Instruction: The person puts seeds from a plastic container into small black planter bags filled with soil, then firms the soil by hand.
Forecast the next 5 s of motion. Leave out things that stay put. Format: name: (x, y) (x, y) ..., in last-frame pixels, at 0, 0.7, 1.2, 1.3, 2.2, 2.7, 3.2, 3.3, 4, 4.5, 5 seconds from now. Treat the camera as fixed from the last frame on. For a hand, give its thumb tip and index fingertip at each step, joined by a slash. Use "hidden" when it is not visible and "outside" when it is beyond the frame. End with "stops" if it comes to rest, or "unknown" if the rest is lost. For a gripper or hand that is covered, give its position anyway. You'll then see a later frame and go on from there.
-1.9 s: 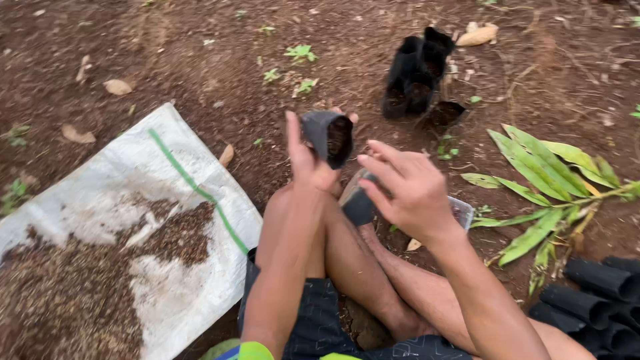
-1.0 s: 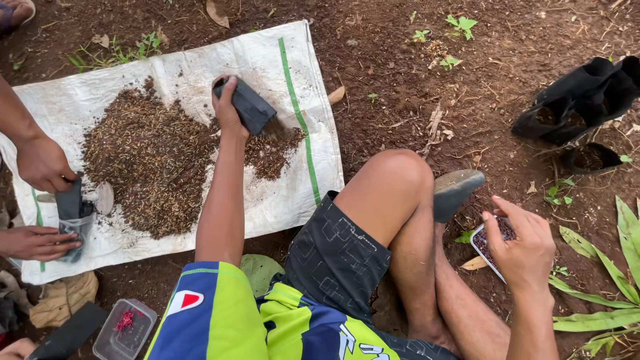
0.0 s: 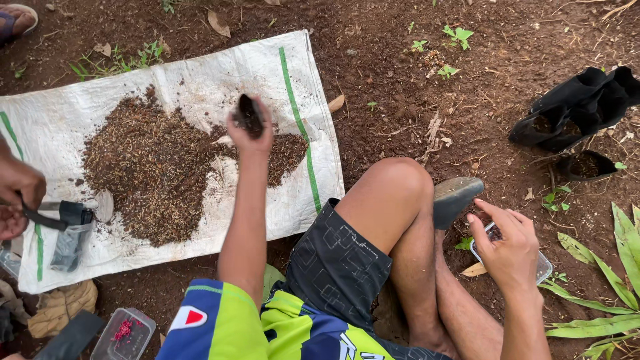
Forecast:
black planter bag with soil: (249, 116) (534, 169) (545, 200) (548, 202) (588, 207) (586, 202) (583, 204) (587, 205) (579, 187) (552, 176) (555, 178)
left hand: (235, 108)/(246, 99) (507, 153)/(528, 156) (506, 182)/(523, 189) (506, 183)/(523, 191) (560, 172)/(591, 192) (565, 166)/(594, 187) (560, 168)/(590, 191) (563, 170)/(589, 194) (582, 156)/(601, 180) (560, 148)/(570, 164) (558, 149)/(574, 166)
right hand: (473, 219)/(478, 203) (591, 179)/(587, 192) (579, 228)/(574, 234) (582, 231)/(579, 239) (568, 222)/(611, 213) (566, 208)/(602, 204) (564, 209)/(597, 205) (566, 208)/(594, 204) (609, 279)/(618, 272) (511, 258)/(516, 245) (515, 259)/(515, 255)

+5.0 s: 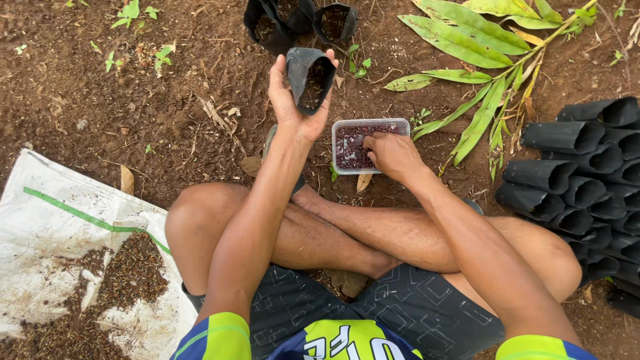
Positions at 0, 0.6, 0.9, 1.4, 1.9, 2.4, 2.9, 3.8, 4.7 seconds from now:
black planter bag with soil: (310, 79) (311, 77) (314, 78) (311, 72) (321, 70) (321, 80) (319, 78) (322, 80) (332, 88)
left hand: (280, 58)/(313, 51) (280, 57)/(316, 49) (283, 57)/(320, 46) (289, 60)/(313, 61) (301, 68)/(322, 70) (311, 73)/(327, 73) (308, 75)/(322, 75) (305, 74)/(325, 82) (308, 75)/(323, 82)
right hand: (372, 152)/(371, 147) (373, 140)/(369, 135) (340, 97)/(335, 89) (304, 109)/(303, 95) (330, 96)/(326, 96) (328, 103)/(322, 103) (338, 101)/(334, 97) (340, 89)/(336, 92) (356, 99)/(349, 86)

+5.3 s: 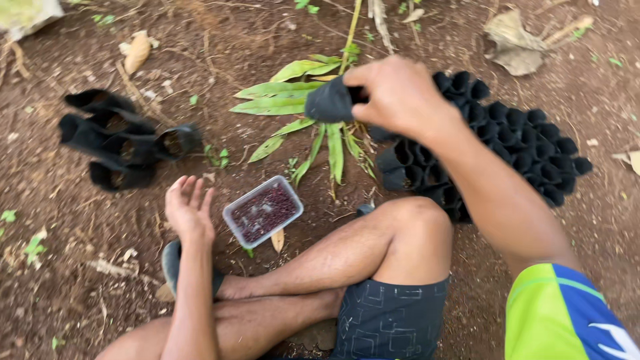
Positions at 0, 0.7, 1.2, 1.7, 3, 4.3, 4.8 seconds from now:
black planter bag with soil: (333, 101) (478, 65) (419, 58) (405, 80) (389, 85) stops
black planter bag with soil: (177, 142) (177, 142) (177, 142) (177, 142) (170, 142) (191, 187) (164, 189)
left hand: (177, 186)/(183, 179) (189, 197)/(193, 192) (187, 194)/(189, 191) (190, 192)/(191, 187) (183, 184)/(185, 179) (170, 179)/(186, 169) (121, 178)/(138, 165)
right hand: (361, 107)/(353, 101) (489, 65)/(508, 70) (432, 59)/(432, 53) (413, 75)/(407, 66) (178, 148)/(174, 149) (196, 226)/(177, 194) (180, 242)/(166, 210)

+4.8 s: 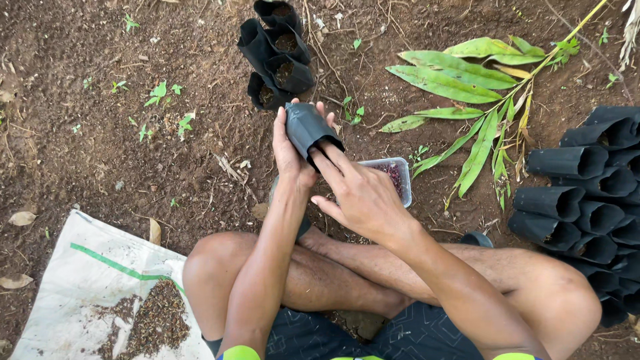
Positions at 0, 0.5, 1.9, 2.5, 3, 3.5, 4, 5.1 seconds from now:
black planter bag with soil: (312, 133) (316, 138) (330, 143) (330, 143) (326, 141) (326, 139) (321, 139) (327, 140)
left hand: (285, 107)/(301, 99) (296, 118)/(316, 116) (307, 121)/(339, 118) (304, 119)/(337, 117) (303, 118)/(335, 118) (302, 120)/(333, 120) (298, 119)/(333, 116) (304, 121)/(338, 119)
right hand: (315, 196)/(315, 159) (308, 204)/(315, 156) (308, 178)/(335, 151) (304, 181)/(333, 155) (304, 179)/(332, 148) (309, 175)/(338, 138) (298, 185)/(323, 155) (310, 176)/(337, 133)

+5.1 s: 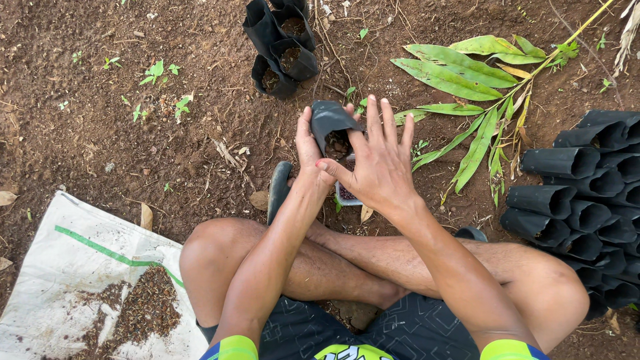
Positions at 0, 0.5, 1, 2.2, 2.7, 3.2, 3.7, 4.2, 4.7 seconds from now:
black planter bag with soil: (334, 129) (335, 133) (323, 127) (327, 126) (335, 133) (358, 143) (359, 143) (358, 138) (373, 141)
left hand: (312, 108)/(345, 108) (313, 107)/(342, 110) (295, 106)/(325, 104) (301, 105)/(328, 104) (315, 110)/(338, 111) (342, 120)/(363, 123) (339, 119)/(362, 121) (338, 126)/(361, 128) (343, 129)/(361, 133)
right hand: (320, 163)/(347, 121) (348, 138)/(346, 138) (381, 179)/(379, 172) (381, 185)/(379, 192) (383, 178)/(384, 171) (373, 148)/(371, 141) (387, 146)/(378, 135) (376, 155)/(372, 160) (393, 155)/(384, 151)

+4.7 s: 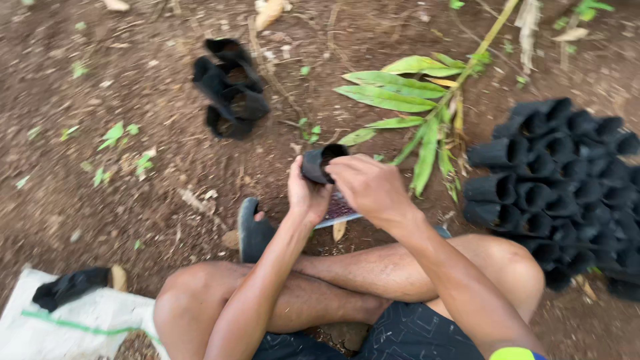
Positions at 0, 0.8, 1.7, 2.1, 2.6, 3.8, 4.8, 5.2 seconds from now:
black planter bag with soil: (324, 164) (412, 146) (488, 128) stops
black planter bag with soil: (72, 287) (72, 287) (72, 287) (72, 287) (72, 287) (51, 288) (182, 150) (199, 157)
left hand: (299, 157)/(317, 158) (337, 167)/(350, 166) (338, 175)/(345, 169) (171, 197)/(175, 177) unknown
right hand: (338, 173)/(330, 171) (432, 154)/(424, 141) (500, 126)/(504, 124) (490, 139)/(486, 133) (398, 223)/(395, 208) (269, 211)/(269, 194) (203, 143)/(203, 143) (211, 186)/(211, 182)

